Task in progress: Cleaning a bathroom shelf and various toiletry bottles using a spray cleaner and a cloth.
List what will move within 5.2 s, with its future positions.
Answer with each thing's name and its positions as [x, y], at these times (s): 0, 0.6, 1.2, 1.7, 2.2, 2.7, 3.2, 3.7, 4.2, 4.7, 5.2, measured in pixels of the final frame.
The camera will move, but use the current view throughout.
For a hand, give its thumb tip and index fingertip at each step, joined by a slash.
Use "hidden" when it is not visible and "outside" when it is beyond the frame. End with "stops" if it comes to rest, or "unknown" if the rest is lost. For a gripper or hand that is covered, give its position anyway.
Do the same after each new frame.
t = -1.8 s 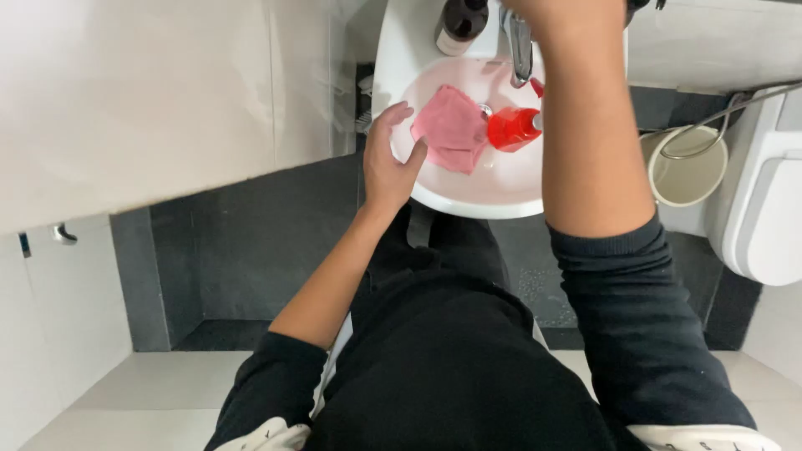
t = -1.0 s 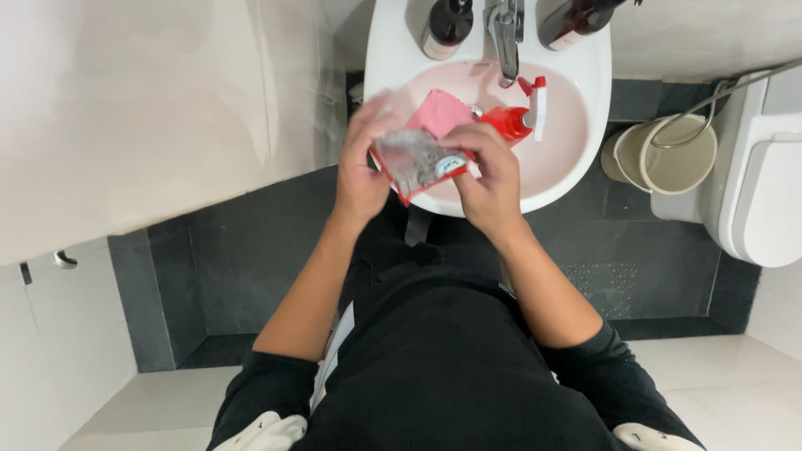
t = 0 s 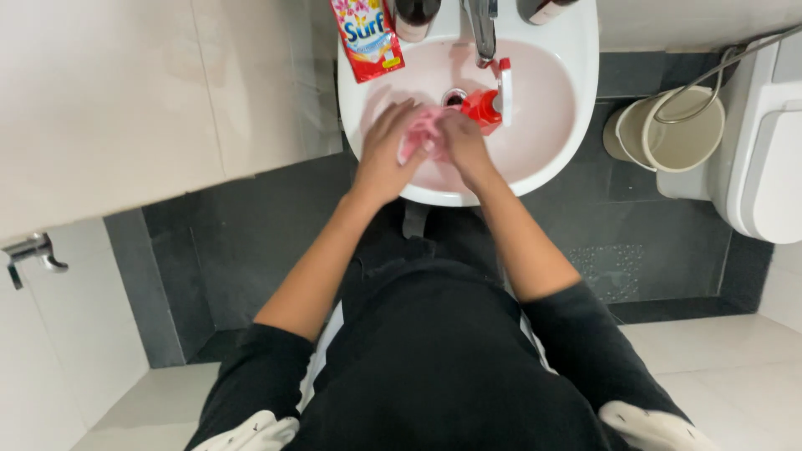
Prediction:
pink cleaning cloth: [424, 133] [517, 120] [538, 165] [545, 189] [519, 153] [511, 157] [519, 147] [591, 155] [578, 146] [563, 128] [444, 188]
left hand: [428, 144]/[418, 102] [500, 188]/[510, 136] [466, 167]/[467, 150] [455, 162]/[497, 154] [432, 126]/[435, 114] [432, 148]/[441, 98] [420, 133]/[436, 102] [456, 98]/[478, 72] [437, 84]/[439, 76] [432, 74]/[419, 63] [465, 93]/[461, 45]
right hand: [441, 124]/[433, 122] [527, 123]/[509, 94] [597, 141]/[580, 141] [685, 146]/[632, 118] [627, 151]/[645, 117] [625, 155]/[624, 138] [605, 183]/[622, 160] [689, 171]/[708, 168] [702, 175]/[705, 163] [697, 154]/[693, 144] [484, 303]/[465, 299]

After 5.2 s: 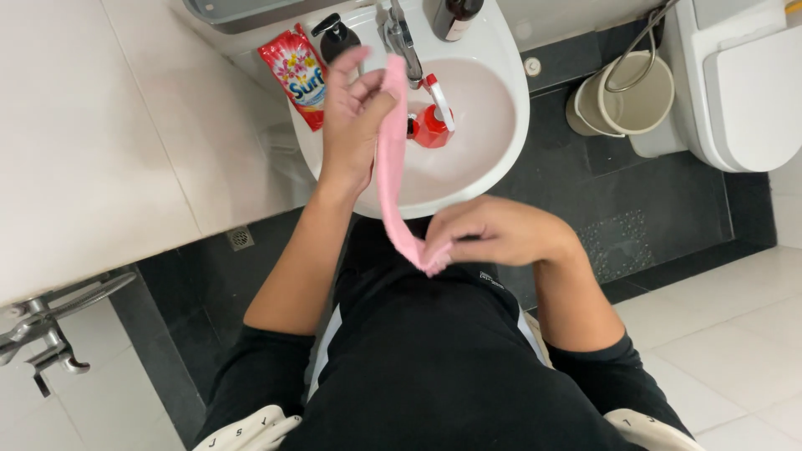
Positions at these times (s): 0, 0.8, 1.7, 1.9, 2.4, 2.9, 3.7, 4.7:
pink cleaning cloth: [392, 175] [445, 144] [458, 115] [461, 149] [461, 172] [478, 182] [472, 182] [528, 154]
red spray bottle with white trigger head: [432, 121] [432, 121] [432, 121] [432, 121] [432, 121] [432, 121] [432, 121] [627, 86]
left hand: [392, 95]/[378, 57] [429, 139]/[438, 122] [388, 89]/[428, 95] [421, 148]/[435, 149] [435, 181]/[425, 167] [455, 184]/[450, 162] [449, 151]/[451, 148] [523, 140]/[509, 110]
right hand: [449, 264]/[432, 265] [452, 133]/[454, 116] [493, 104]/[478, 86] [495, 125]/[490, 107] [481, 195]/[482, 170] [496, 189]/[486, 176] [516, 160]/[483, 150] [544, 141]/[514, 133]

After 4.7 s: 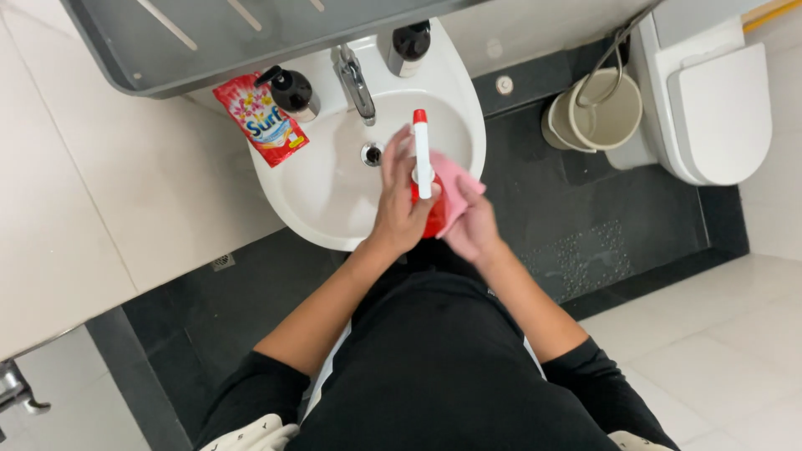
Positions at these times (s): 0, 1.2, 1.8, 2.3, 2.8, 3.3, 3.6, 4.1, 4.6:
pink cleaning cloth: [456, 189] [583, 53] outside outside outside [171, 10] [192, 15] outside [274, 6]
red spray bottle with white trigger head: [426, 188] [488, 106] [381, 154] [359, 161] [366, 155] [324, 178] [278, 181] [255, 181] [216, 213]
left hand: [438, 182]/[421, 155] [502, 47]/[484, 42] [389, 108]/[365, 74] [373, 134]/[372, 102] [379, 130]/[374, 103] [347, 154]/[341, 118] [293, 152]/[270, 103] [261, 149]/[226, 106] [206, 125]/[214, 138]
right hand: [469, 177]/[442, 168] [634, 34]/[594, 18] outside outside outside [209, 58]/[183, 39] [237, 62]/[210, 27] outside [294, 4]/outside

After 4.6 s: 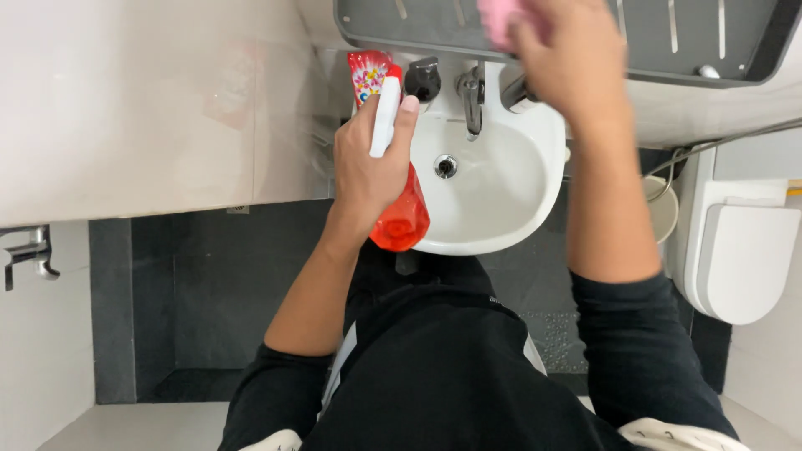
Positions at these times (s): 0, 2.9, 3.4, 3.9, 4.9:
pink cleaning cloth: [501, 20] hidden hidden hidden outside
red spray bottle with white trigger head: [397, 188] [518, 123] [520, 115] [509, 116] [488, 117]
left hand: [411, 102]/[399, 114] [539, 60]/[539, 31] [534, 64]/[532, 40] [516, 60]/[517, 37] [512, 67]/[512, 44]

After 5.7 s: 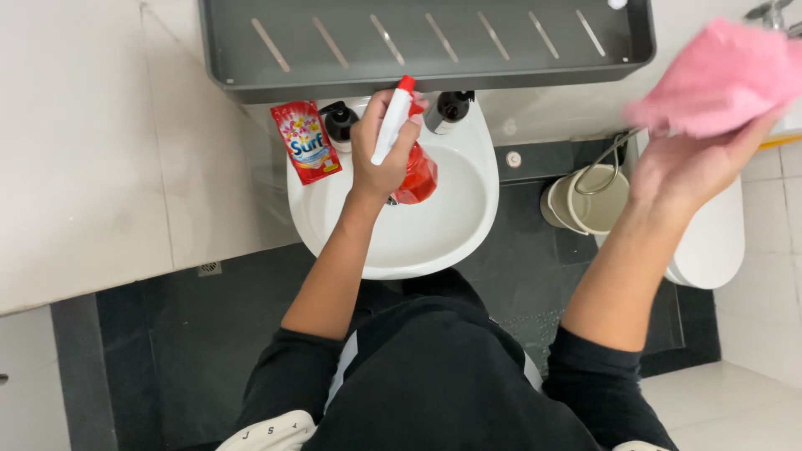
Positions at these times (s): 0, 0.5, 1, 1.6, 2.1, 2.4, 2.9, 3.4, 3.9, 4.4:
pink cleaning cloth: [717, 81] [576, 103] [591, 108] [678, 59] [652, 73] [606, 68] [522, 61] [588, 55] [313, 76] [495, 67]
red spray bottle with white trigger head: [409, 158] [425, 154] [447, 169] [592, 173] [528, 182] [472, 199] [357, 224] [355, 200] [281, 268] [315, 244]
left hand: [414, 117]/[414, 97] [426, 110]/[424, 88] [457, 133]/[454, 116] [653, 114]/[615, 127] [571, 123]/[545, 135] [499, 144]/[487, 152] [365, 166]/[368, 169] [370, 134]/[371, 147] [259, 222]/[271, 225] [305, 191]/[313, 199]
right hand: [769, 86]/[737, 62] [643, 70]/[598, 67] [651, 98]/[610, 78] [750, 26]/[700, 35] [698, 41]/[656, 35] [608, 68]/[642, 53] [501, 52]/[557, 47] [592, 52]/[638, 42] [261, 71]/[321, 39] [463, 53]/[508, 37]

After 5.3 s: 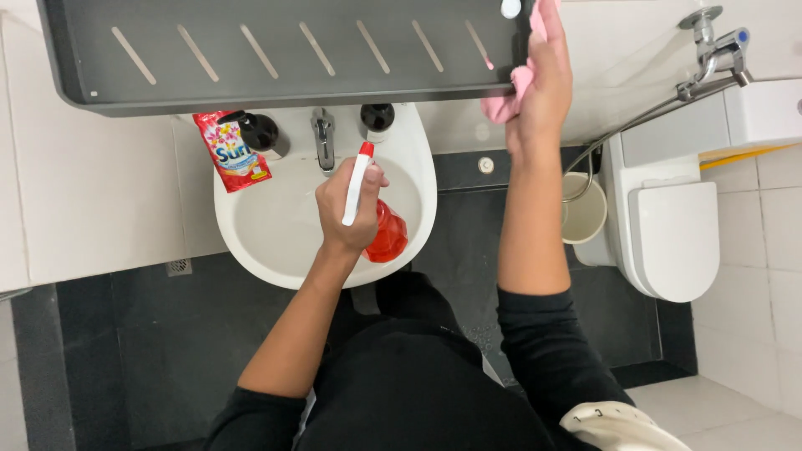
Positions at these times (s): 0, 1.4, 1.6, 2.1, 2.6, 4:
pink cleaning cloth: [518, 83] [40, 49] [38, 97] [14, 86] [114, 107] [538, 3]
red spray bottle with white trigger head: [377, 218] [119, 240] [154, 227] [173, 249] [152, 278] [369, 181]
left hand: [371, 162]/[379, 171] [69, 177]/[86, 143] [124, 167]/[150, 158] [172, 195]/[188, 187] [142, 229]/[163, 214] [378, 129]/[387, 124]
right hand: [533, 36]/outside [35, 49]/[71, 46] [45, 111]/[75, 100] [72, 139]/[66, 128] [141, 150]/[122, 145] outside

